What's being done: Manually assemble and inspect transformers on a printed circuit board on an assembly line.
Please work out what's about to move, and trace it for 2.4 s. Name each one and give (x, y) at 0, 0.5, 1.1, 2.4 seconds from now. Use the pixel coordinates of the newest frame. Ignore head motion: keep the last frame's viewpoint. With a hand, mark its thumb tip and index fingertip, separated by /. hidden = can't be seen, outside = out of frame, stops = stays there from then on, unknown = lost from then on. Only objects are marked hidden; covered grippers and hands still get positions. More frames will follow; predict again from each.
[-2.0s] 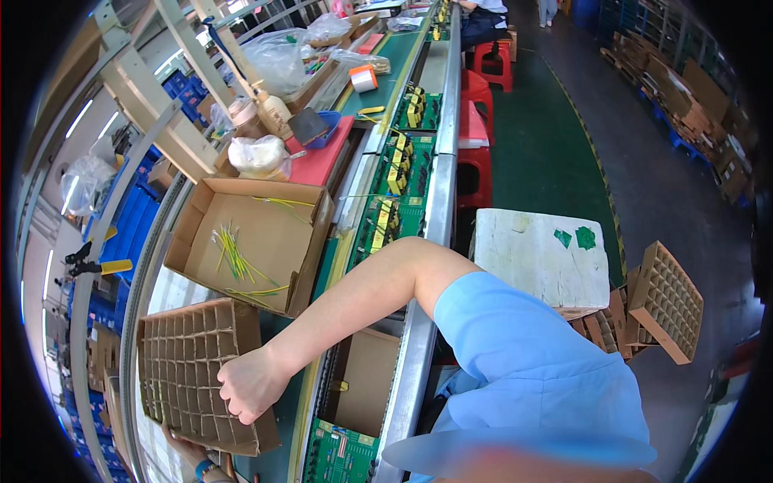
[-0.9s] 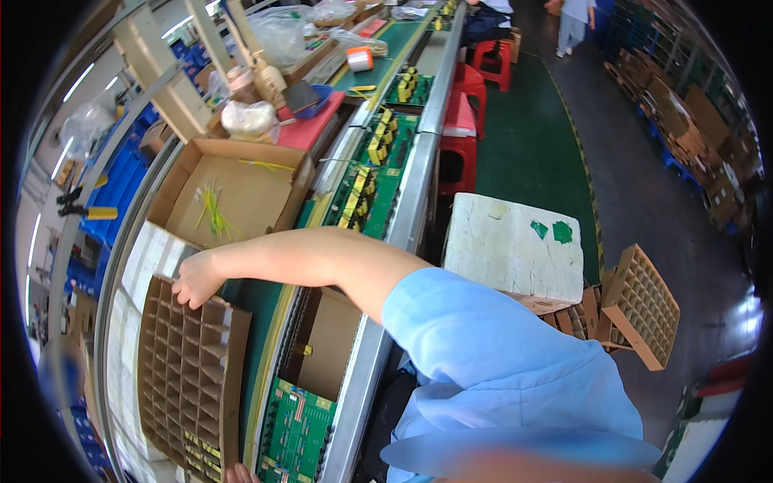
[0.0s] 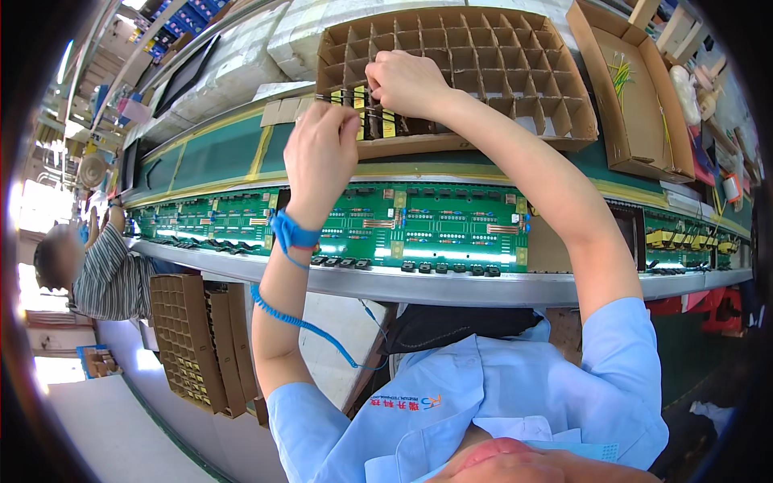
yellow transformer: (386, 118) (535, 69) (585, 150) (512, 207)
yellow transformer: (337, 106) (293, 125) (259, 141) (269, 131)
left hand: (354, 120)/(350, 119) (339, 94)/(338, 87) (239, 129)/(242, 128) (274, 125)/(263, 109)
right hand: (373, 93)/(382, 84) (550, 42)/(547, 46) (593, 137)/(601, 134) (523, 216)/(508, 188)

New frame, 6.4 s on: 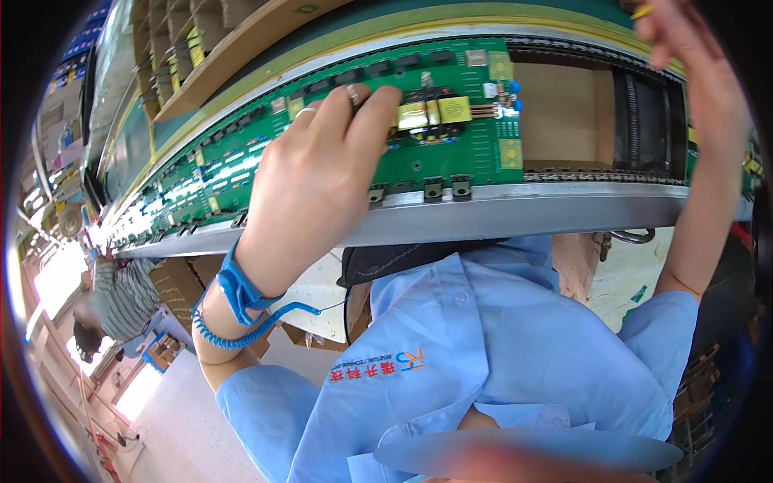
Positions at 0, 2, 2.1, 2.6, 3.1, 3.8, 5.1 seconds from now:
yellow transformer: (384, 121) (449, 110) stops
yellow transformer: hidden (179, 54) (159, 52) (200, 46) stops
yellow transformer: hidden hidden hidden hidden (121, 54) outside (410, 89)
left hand: (367, 144)/(396, 94) (164, 47)/(162, 35) (146, 46)/(145, 34) (145, 53)/(138, 55) (103, 67)/(102, 59) unknown

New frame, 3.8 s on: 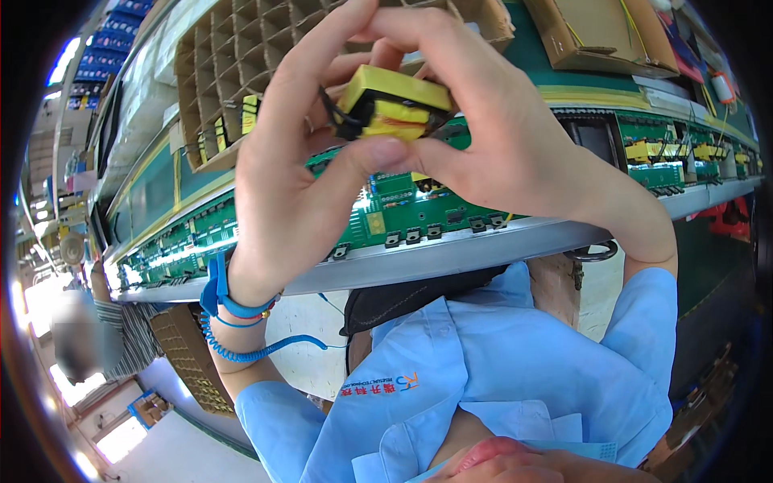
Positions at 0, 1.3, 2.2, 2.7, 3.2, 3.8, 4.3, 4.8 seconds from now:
yellow transformer: (393, 106) (401, 161) (445, 165) (467, 155) (487, 155) (484, 157) (517, 160) (579, 153)
green circuit board: (435, 205) (435, 205) (435, 205) (435, 205) (529, 169) (535, 165) (567, 166) (626, 166)
left hand: (406, 146)/(361, 16) (401, 177)/(395, 132) (428, 192)/(454, 152) (451, 192)/(506, 140) (466, 183)/(525, 143) (454, 189)/(527, 145) (499, 180)/(547, 142) (562, 169)/(599, 134)
right hand: (396, 145)/(361, 33) (526, 181)/(517, 149) (525, 178)/(517, 144) (581, 175)/(579, 138) (558, 180)/(551, 164) (575, 169)/(569, 152) (548, 259)/(541, 241) (551, 233)/(544, 196)

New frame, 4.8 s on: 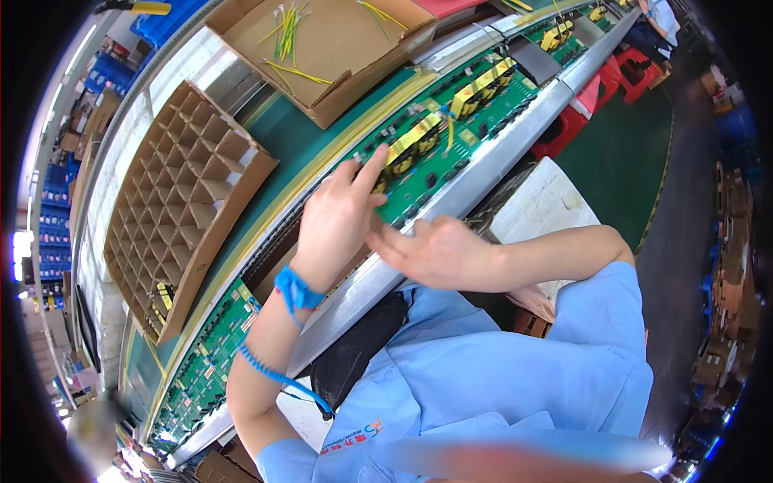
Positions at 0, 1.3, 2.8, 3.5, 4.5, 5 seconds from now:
yellow transformer: (165, 296) (165, 296) (199, 172) hidden hidden hidden
yellow transformer: hidden (158, 320) (153, 314) (245, 308) (257, 297) (265, 295)
green circuit board: (227, 332) (264, 307) (290, 286) stops
left hand: (378, 201)/(381, 150) (289, 342)/(244, 319) (163, 319)/(141, 307) (254, 318)/(234, 293) (261, 315)/(251, 285) (271, 311)/(261, 287)
right hand: (408, 255)/(376, 234) (314, 177)/(297, 162) (183, 142)/(185, 127) unknown

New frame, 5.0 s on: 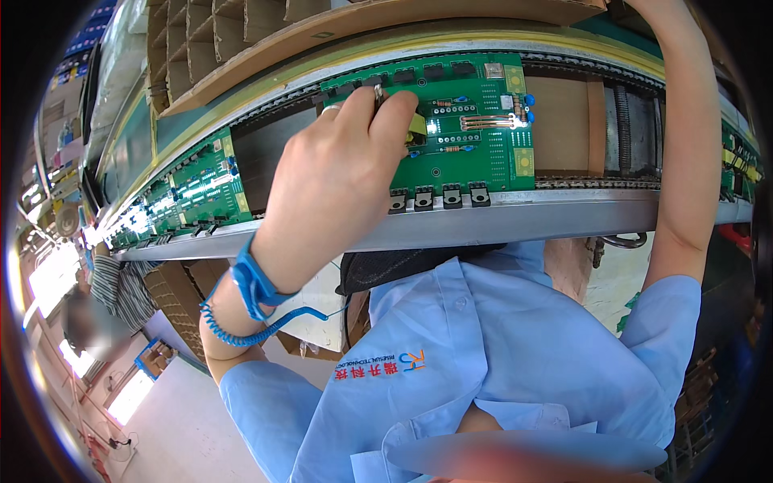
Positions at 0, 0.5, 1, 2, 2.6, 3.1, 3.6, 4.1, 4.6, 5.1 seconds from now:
yellow transformer: hidden hidden hidden outside (512, 92) (499, 90) (530, 108) (499, 104) (499, 97) (497, 112)
yellow transformer: hidden hidden hidden (90, 116) (305, 162) (298, 153) (300, 154) (302, 155) (305, 156) (309, 159)
left hand: (389, 150)/(404, 109) (398, 153)/(416, 99) (162, 91)/(160, 88) (85, 132)/(75, 111) (299, 180)/(287, 121) (298, 173)/(280, 115) (301, 176)/(281, 116) (302, 179)/(283, 121) (306, 179)/(286, 122) (310, 181)/(290, 125)

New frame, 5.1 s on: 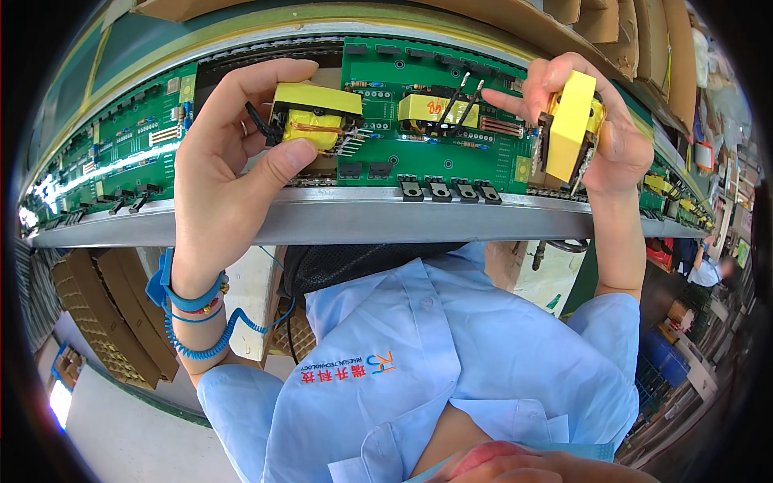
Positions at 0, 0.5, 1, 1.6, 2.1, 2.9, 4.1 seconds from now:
yellow transformer: (570, 127) (576, 129) (526, 103) (524, 105) (505, 112) (501, 112) (532, 135)
yellow transformer: (315, 117) (314, 115) (297, 100) (290, 108) (292, 113) (326, 115) (381, 78)
left hand: (311, 145)/(307, 68) (310, 141)/(305, 63) (298, 134)/(279, 45) (287, 139)/(272, 57) (289, 145)/(274, 66) (325, 149)/(311, 66) (363, 102)/(369, 31)
right hand: (617, 139)/(533, 65) (631, 148)/(554, 74) (541, 122)/(527, 70) (534, 125)/(523, 76) (525, 135)/(499, 88) (517, 128)/(500, 83) (546, 163)/(535, 116)

